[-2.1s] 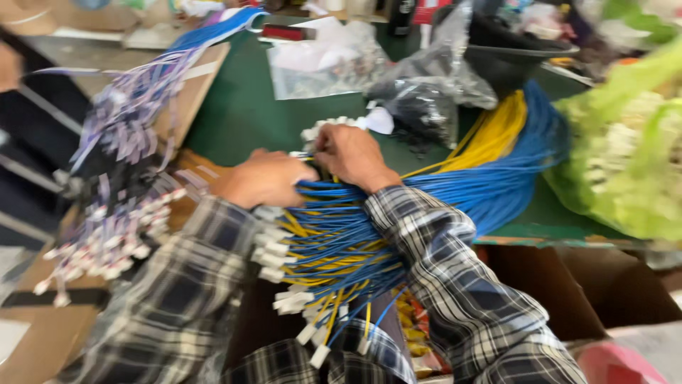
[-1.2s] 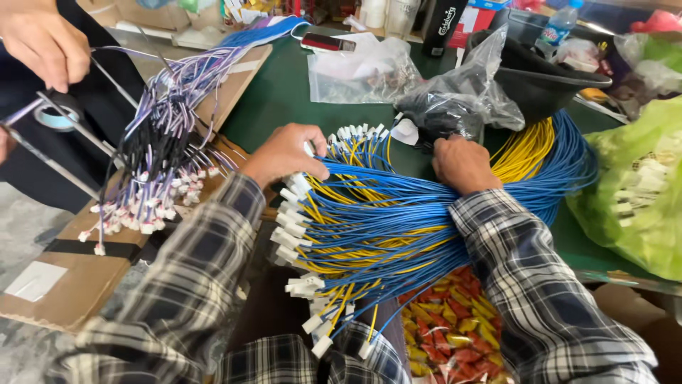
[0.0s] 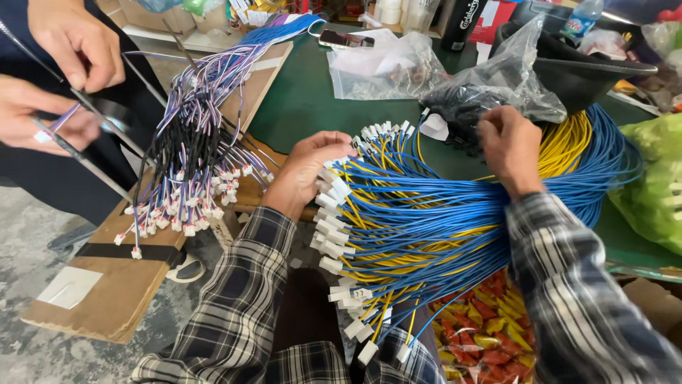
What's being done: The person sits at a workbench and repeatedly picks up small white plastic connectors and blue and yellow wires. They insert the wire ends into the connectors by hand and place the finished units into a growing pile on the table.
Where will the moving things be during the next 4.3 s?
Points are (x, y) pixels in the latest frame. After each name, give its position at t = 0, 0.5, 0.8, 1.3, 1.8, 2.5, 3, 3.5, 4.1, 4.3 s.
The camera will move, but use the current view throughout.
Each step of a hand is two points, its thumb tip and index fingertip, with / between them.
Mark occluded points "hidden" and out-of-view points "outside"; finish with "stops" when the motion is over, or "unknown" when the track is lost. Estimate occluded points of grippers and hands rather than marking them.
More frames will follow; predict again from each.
bundle of blue and yellow wires with white connectors: (448, 219) (466, 210) (472, 211) (474, 207) (454, 206) (447, 208) (453, 208) (451, 205) (462, 207) (465, 208)
left hand: (352, 148)/(348, 137) (351, 154)/(355, 137) (351, 153)/(348, 137) (347, 144)/(353, 138) (355, 131)/(350, 125) (356, 132)/(352, 128) (348, 132)/(347, 130) stops
right hand: (482, 125)/(485, 121) (370, 150)/(368, 147) (369, 149)/(368, 147) (370, 150)/(372, 140) (362, 149)/(363, 141) (357, 151)/(358, 141) (351, 153)/(355, 144) (354, 153)/(356, 144) (349, 150)/(359, 144) (352, 149)/(362, 144)

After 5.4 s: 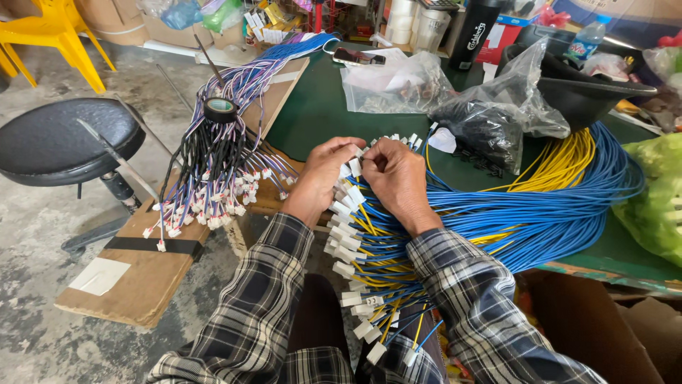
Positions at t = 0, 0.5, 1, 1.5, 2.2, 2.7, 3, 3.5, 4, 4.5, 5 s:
bundle of blue and yellow wires with white connectors: (458, 215) (461, 217) (414, 231) (406, 238) (448, 225) (457, 215) (455, 215) (438, 216) (417, 223) (459, 206) (461, 206)
left hand: (356, 147)/(359, 139) (359, 148)/(366, 141) (374, 164)/(372, 171) (374, 206)/(370, 199) (372, 160)/(383, 149) (368, 153)/(369, 132) (373, 153)/(367, 129) (365, 145)/(365, 128) (359, 136)/(361, 126) (359, 135)/(356, 130) (359, 135)/(355, 129)
right hand: (369, 163)/(365, 159) (363, 164)/(369, 160) (414, 150)/(416, 151) (375, 179)/(390, 152) (461, 130)/(462, 127) (454, 158)/(450, 156) (463, 157)/(459, 153) (421, 132)/(418, 119) (377, 148)/(372, 141) (363, 144)/(364, 138) (360, 149)/(362, 139)

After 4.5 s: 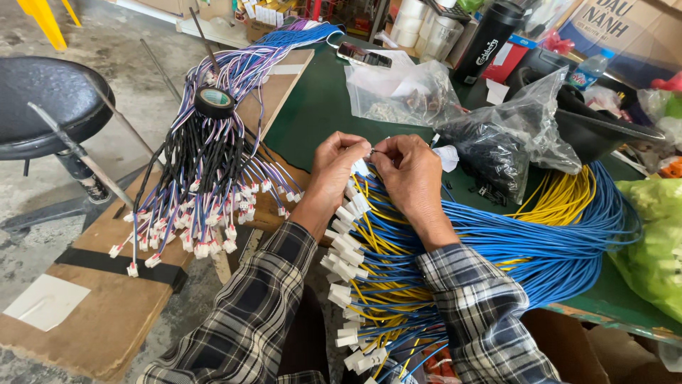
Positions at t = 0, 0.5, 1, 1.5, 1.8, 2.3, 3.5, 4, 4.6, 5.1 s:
bundle of blue and yellow wires with white connectors: (469, 235) (471, 234) (473, 237) (417, 245) (443, 244) (444, 243) (418, 246) (413, 249) (469, 242) (463, 239)
left hand: (370, 146)/(366, 139) (369, 145)/(364, 138) (368, 143)/(368, 137) (385, 169)/(381, 143) (376, 163)/(375, 132) (376, 150)/(373, 133) (368, 151)/(363, 140) (367, 151)/(361, 142) (361, 148)/(359, 141) (359, 146)/(357, 141)
right hand: (376, 158)/(377, 152) (371, 163)/(375, 152) (368, 162)/(377, 155) (399, 151)/(398, 140) (455, 183)/(458, 182) (452, 184)/(453, 179) (378, 159)/(381, 157) (375, 159)/(378, 154) (379, 165)/(379, 161) (378, 162)/(379, 161)

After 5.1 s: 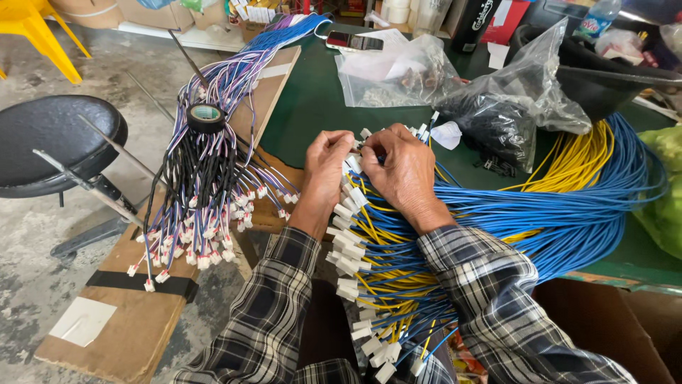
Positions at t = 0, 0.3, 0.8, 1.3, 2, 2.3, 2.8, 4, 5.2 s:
bundle of blue and yellow wires with white connectors: (467, 215) (471, 214) (405, 229) (450, 224) (431, 230) (423, 236) (422, 235) (448, 227) (434, 229)
left hand: (350, 136)/(349, 131) (356, 135)/(355, 129) (369, 169)/(361, 128) (381, 165)/(373, 147) (377, 153)/(373, 147) (371, 154)/(369, 147) (372, 153)/(369, 147) (377, 163)/(369, 156) (373, 166)/(368, 144)
right hand: (367, 151)/(369, 150) (362, 151)/(366, 149) (386, 138)/(389, 130) (477, 158)/(476, 156) (391, 145)/(388, 136) (381, 162)/(380, 153) (385, 166)/(388, 161) (440, 138)/(440, 132) (418, 139)/(405, 136)

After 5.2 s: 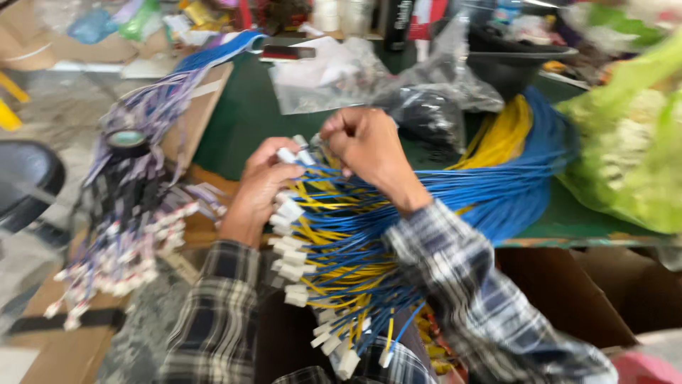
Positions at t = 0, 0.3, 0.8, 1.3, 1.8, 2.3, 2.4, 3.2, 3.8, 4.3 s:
bundle of blue and yellow wires with white connectors: (373, 222) (408, 200) (403, 205) (405, 204) (402, 204) (405, 205) (404, 205) (408, 202) (402, 213) (390, 222)
left hand: (305, 170)/(298, 150) (296, 163)/(288, 146) (297, 156)/(294, 150) (294, 154)/(292, 149) (292, 154)/(289, 150) (293, 154)/(290, 150) (293, 154)/(289, 150) (299, 154)/(306, 150) (323, 196)/(317, 194) (313, 189)/(308, 169)
right hand: (334, 138)/(323, 137) (317, 160)/(300, 158) (320, 155)/(305, 155) (307, 160)/(304, 154) (309, 160)/(305, 156) (304, 167)/(304, 163) (305, 165)/(304, 163) (304, 167)/(309, 157) (431, 149)/(431, 151) (430, 142)/(432, 147)

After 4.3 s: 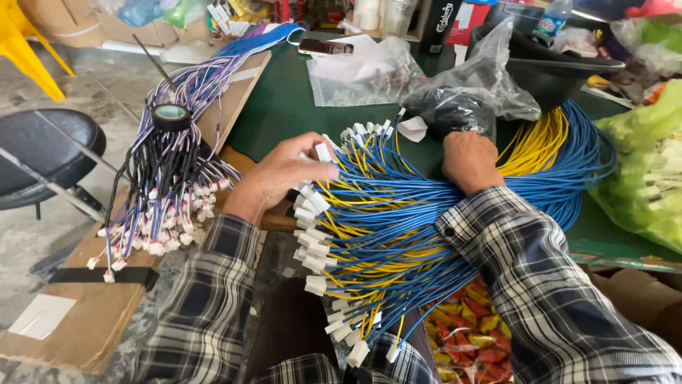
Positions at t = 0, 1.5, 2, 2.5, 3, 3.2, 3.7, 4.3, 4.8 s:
bundle of blue and yellow wires with white connectors: (410, 215) (419, 211) (398, 219) (402, 217) (393, 217) (393, 220) (444, 211) (434, 211) (403, 217)
left hand: (338, 175)/(335, 156) (331, 151)/(326, 146) (330, 149)/(327, 144) (334, 149)/(332, 144) (333, 147)/(332, 143) (333, 150)/(338, 139) (332, 155)/(328, 154) (330, 157)/(327, 146) (325, 150)/(322, 147)
right hand: (457, 144)/(459, 149) (444, 163)/(452, 160) (338, 156)/(341, 145) (335, 155)/(345, 147) (336, 158)/(343, 150) (342, 159)/(347, 148) (475, 166)/(478, 160) (470, 150)/(476, 153) (342, 145)/(333, 132)

